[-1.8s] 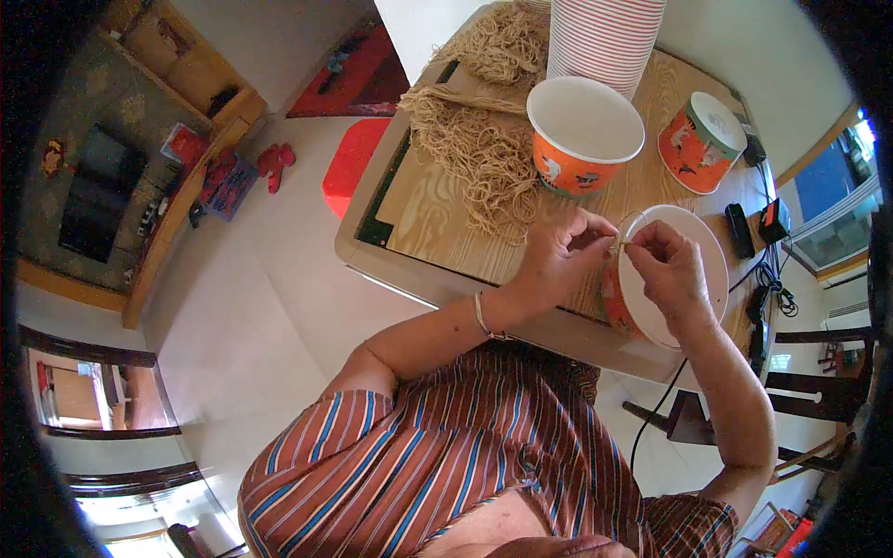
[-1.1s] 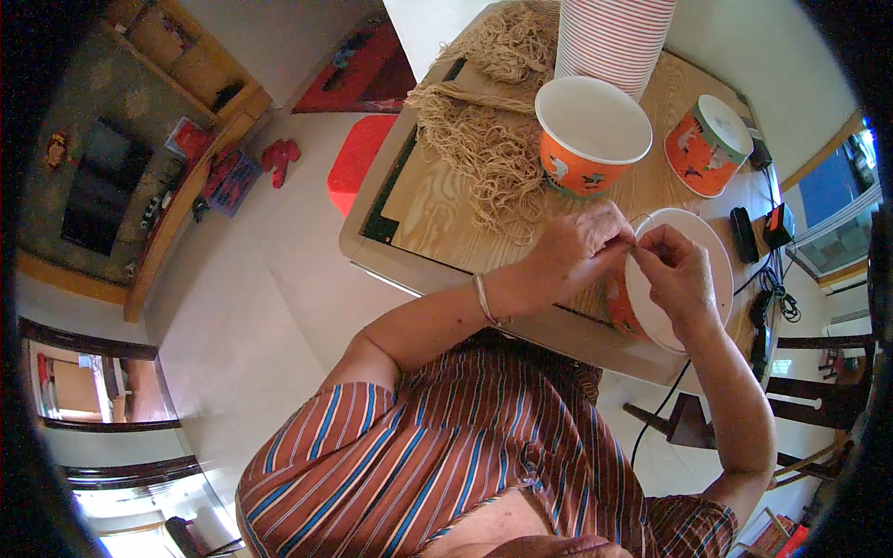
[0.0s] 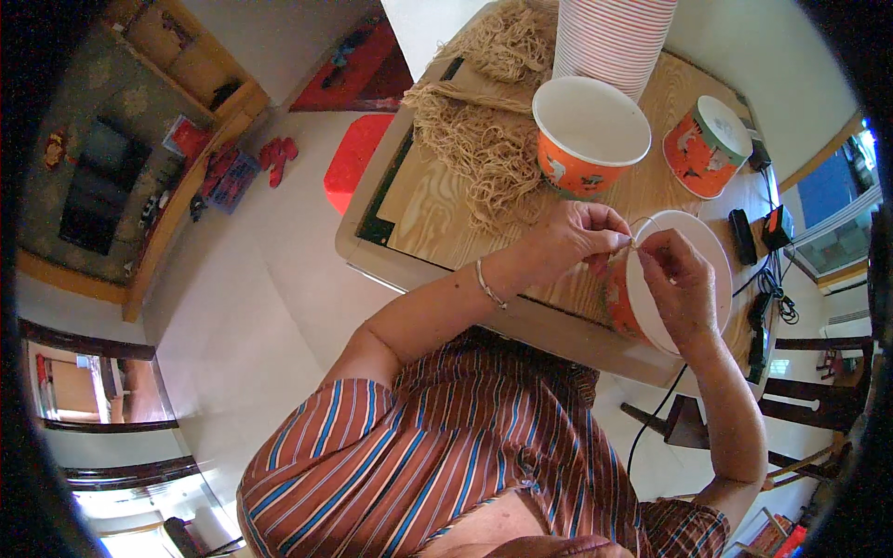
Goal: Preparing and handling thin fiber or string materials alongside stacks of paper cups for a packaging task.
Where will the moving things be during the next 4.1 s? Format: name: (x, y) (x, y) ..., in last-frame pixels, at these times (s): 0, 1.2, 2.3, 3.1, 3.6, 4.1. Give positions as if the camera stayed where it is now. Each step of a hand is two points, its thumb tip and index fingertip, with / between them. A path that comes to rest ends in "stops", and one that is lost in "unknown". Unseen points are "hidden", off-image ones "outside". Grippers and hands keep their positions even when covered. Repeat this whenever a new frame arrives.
left hand: (620, 241)/(624, 240) (631, 245)/(629, 240) (631, 250)/(633, 244) (633, 255)/(632, 248) (627, 250)/(632, 247) (627, 247)/(633, 248)

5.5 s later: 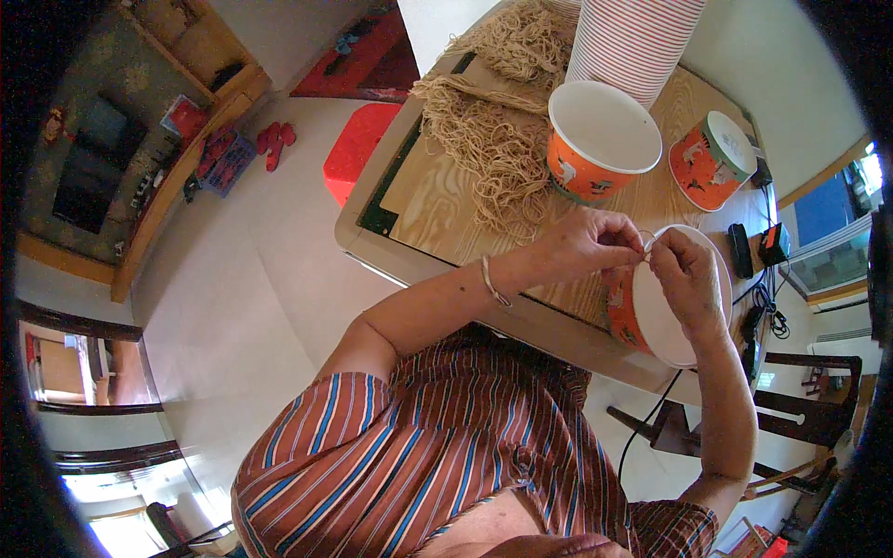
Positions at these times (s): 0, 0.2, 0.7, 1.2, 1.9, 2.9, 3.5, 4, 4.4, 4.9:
orange printed paper cup: (668, 296) (669, 296) (669, 297) (671, 296) (675, 242) (673, 260) (673, 272) (671, 273) (669, 286) (665, 285)
short piece of tan twine: (647, 250) (648, 247) (648, 248) (646, 249) (641, 254) (645, 254) (661, 251) (644, 254) (650, 262) (641, 267)
left hand: (636, 261)/(638, 256) (637, 258)/(636, 255) (632, 257)/(631, 250) (636, 261)/(630, 253) (625, 274)/(626, 255) (632, 262)/(639, 249) (632, 271)/(635, 264) (630, 280)/(632, 273) (639, 286)/(643, 274) (619, 263)/(628, 255)
right hand: (659, 247)/(655, 263) (658, 248)/(655, 262) (660, 247)/(657, 263) (658, 249)/(654, 264) (656, 247)/(657, 258) (648, 245)/(652, 260) (682, 226)/(681, 207) (652, 255)/(645, 237) (658, 249)/(656, 234) (657, 258)/(652, 239)

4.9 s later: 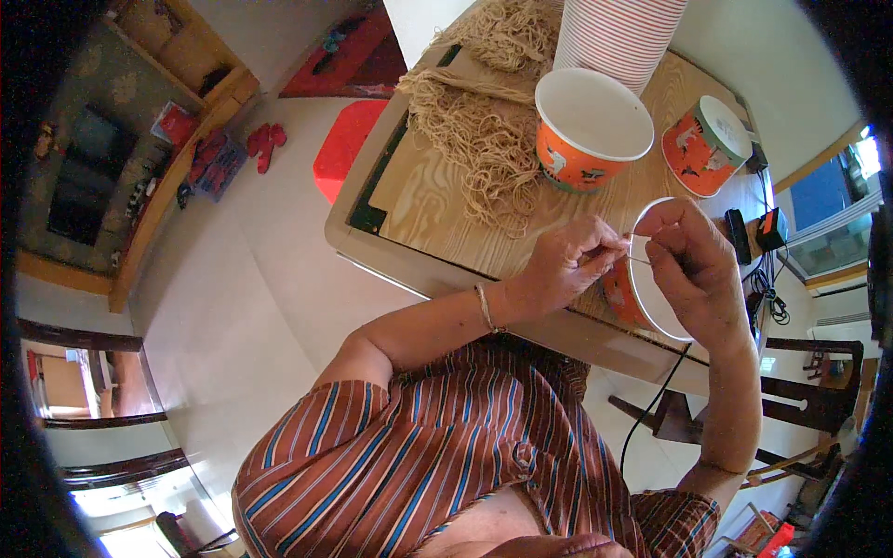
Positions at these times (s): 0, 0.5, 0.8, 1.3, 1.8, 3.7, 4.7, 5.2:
orange printed paper cup: (661, 275) (667, 278) (668, 281) (680, 266) (688, 258) (655, 258) stops
short piece of tan twine: (636, 257) (646, 259) (653, 260) (647, 230) (636, 241) (645, 212) (643, 222) (642, 222)
left hand: (614, 253)/(622, 244) (610, 272)/(619, 261) (618, 260)/(636, 253) (657, 333)/(668, 314) (626, 249)/(631, 221) (636, 228)/(638, 217) (628, 219)/(631, 213) (629, 228)/(633, 216)
right hand: (652, 248)/(647, 228) (672, 239)/(665, 223) (678, 243)/(669, 231) (671, 260)/(676, 255) (656, 288)/(669, 287) (648, 243)/(656, 194) (653, 234)/(649, 233) (631, 232)/(639, 204)

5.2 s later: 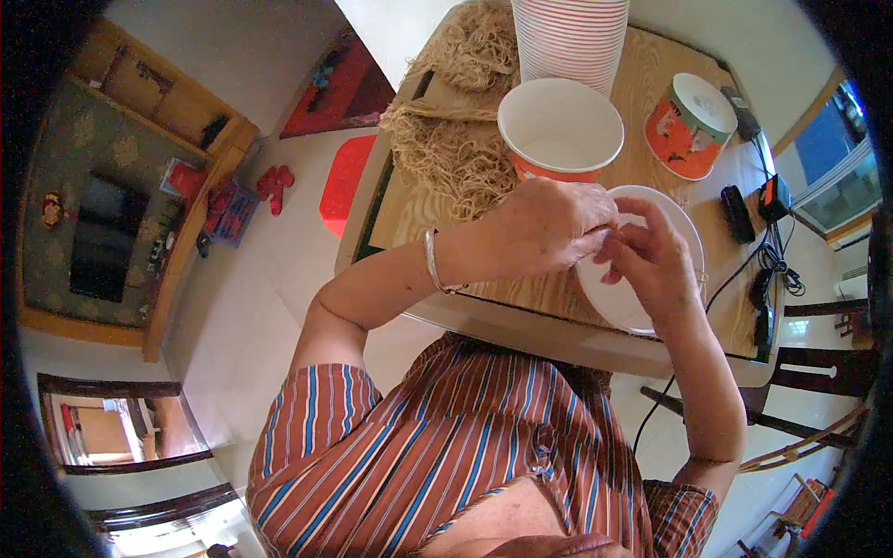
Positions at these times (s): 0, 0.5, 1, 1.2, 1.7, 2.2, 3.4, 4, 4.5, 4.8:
short piece of tan twine: (615, 229) (620, 234) (617, 238) (617, 236) (608, 240) (607, 237) (611, 235) (604, 238) (599, 251) (595, 244)
left hand: (601, 238)/(605, 224) (588, 205)/(584, 201) (613, 234)/(602, 240) (609, 233)/(598, 239) (602, 235)/(594, 240) (597, 244)/(593, 242) (594, 238)/(593, 226) (586, 243)/(598, 230) (568, 234)/(575, 223) (570, 244)/(573, 230)
right hand: (606, 241)/(612, 210) (625, 246)/(628, 255) (621, 253)/(624, 259) (620, 252)/(622, 257) (622, 245)/(621, 245) (621, 242)/(620, 243) (617, 244)/(622, 242) (611, 242)/(610, 249) (610, 247)/(607, 255) (607, 246)/(604, 256)

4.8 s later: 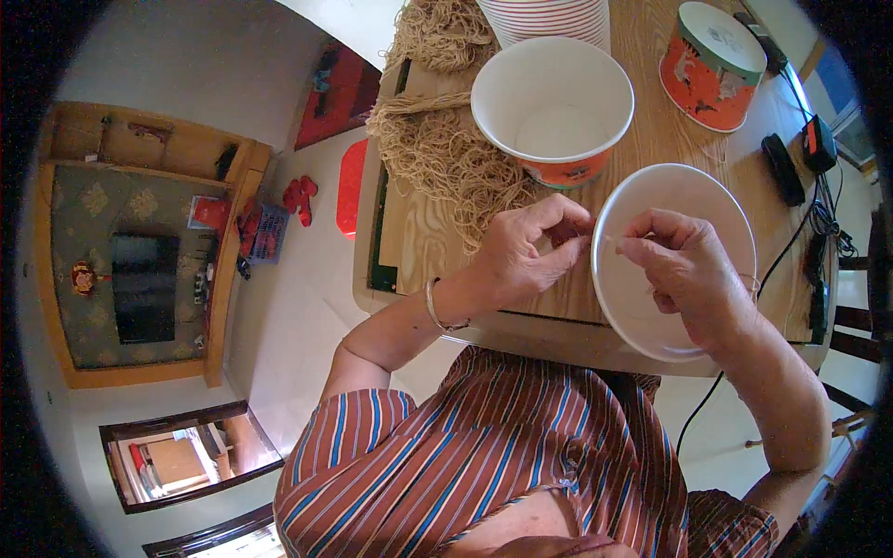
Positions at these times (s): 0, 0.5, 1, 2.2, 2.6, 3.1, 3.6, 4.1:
right hand: (627, 242)/(624, 253) (618, 241)/(621, 248) (613, 242)/(616, 249) (606, 234)/(609, 244) stops

